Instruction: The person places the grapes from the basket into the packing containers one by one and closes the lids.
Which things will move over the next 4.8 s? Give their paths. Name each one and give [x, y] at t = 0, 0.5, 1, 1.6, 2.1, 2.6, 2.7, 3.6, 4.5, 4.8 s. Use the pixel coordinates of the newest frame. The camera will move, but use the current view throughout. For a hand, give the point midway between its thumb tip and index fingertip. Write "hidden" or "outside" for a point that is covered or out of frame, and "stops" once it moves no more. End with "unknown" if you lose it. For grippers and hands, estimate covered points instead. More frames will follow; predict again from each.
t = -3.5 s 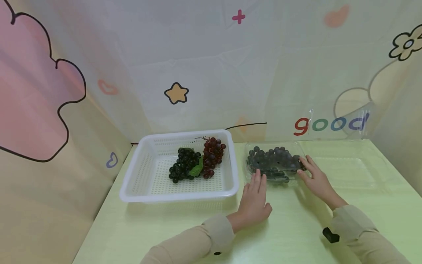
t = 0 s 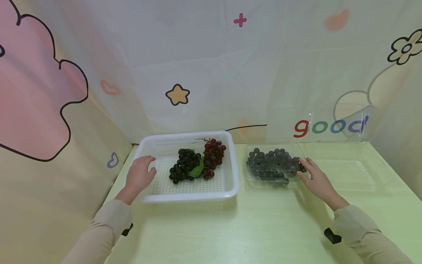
left hand: [160, 161] [151, 162] [142, 162] stops
right hand: [294, 163] [292, 163] [290, 165] [290, 166] [288, 165] [288, 164] [287, 164] [269, 154] [239, 153] [233, 154]

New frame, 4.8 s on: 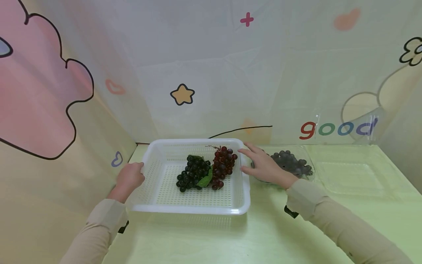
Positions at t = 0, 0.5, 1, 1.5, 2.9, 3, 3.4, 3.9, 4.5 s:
bunch of red grapes: [223, 166] [223, 166] [223, 166] [220, 169] [219, 170] [219, 170] [219, 171] stops
right hand: [240, 157] [229, 158] [223, 159] [219, 160] [216, 159] [216, 159] [216, 160] [218, 166] [220, 166]

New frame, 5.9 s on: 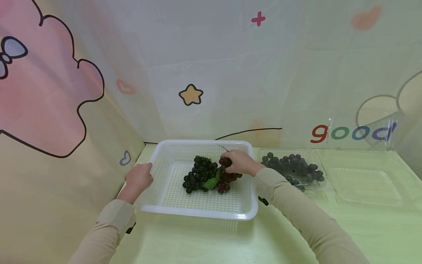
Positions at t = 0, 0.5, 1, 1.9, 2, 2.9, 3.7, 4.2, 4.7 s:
bunch of red grapes: [228, 175] [228, 172] [229, 168] [233, 163] [234, 162] [249, 152] [268, 146] [282, 145] [297, 143]
right hand: [224, 162] [225, 157] [227, 152] [232, 146] [233, 146] [250, 137] [270, 130] [283, 129] [298, 128]

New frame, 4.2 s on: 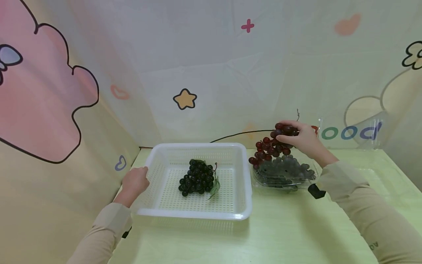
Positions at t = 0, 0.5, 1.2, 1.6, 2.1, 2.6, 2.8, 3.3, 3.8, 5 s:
bunch of red grapes: [274, 145] [288, 143] [306, 140] [320, 138] [336, 140] [351, 144] [356, 145] [360, 148] [359, 154] [362, 162]
right hand: [275, 130] [288, 129] [307, 126] [321, 124] [337, 127] [352, 129] [358, 129] [362, 134] [360, 140] [366, 149]

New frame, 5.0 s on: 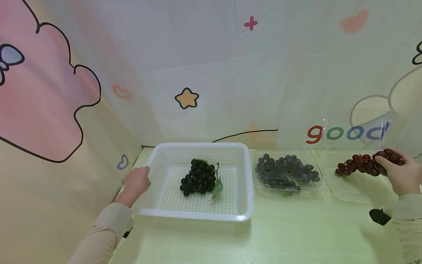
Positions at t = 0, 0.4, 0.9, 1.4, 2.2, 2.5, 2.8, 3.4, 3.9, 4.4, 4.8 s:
bunch of red grapes: [369, 164] [370, 165] [371, 170] [373, 175] [372, 177] [373, 176] [373, 177] stops
right hand: [373, 150] [378, 153] [378, 160] [383, 166] [381, 171] [381, 172] [383, 171] [389, 169] [394, 165] [402, 164] [401, 157]

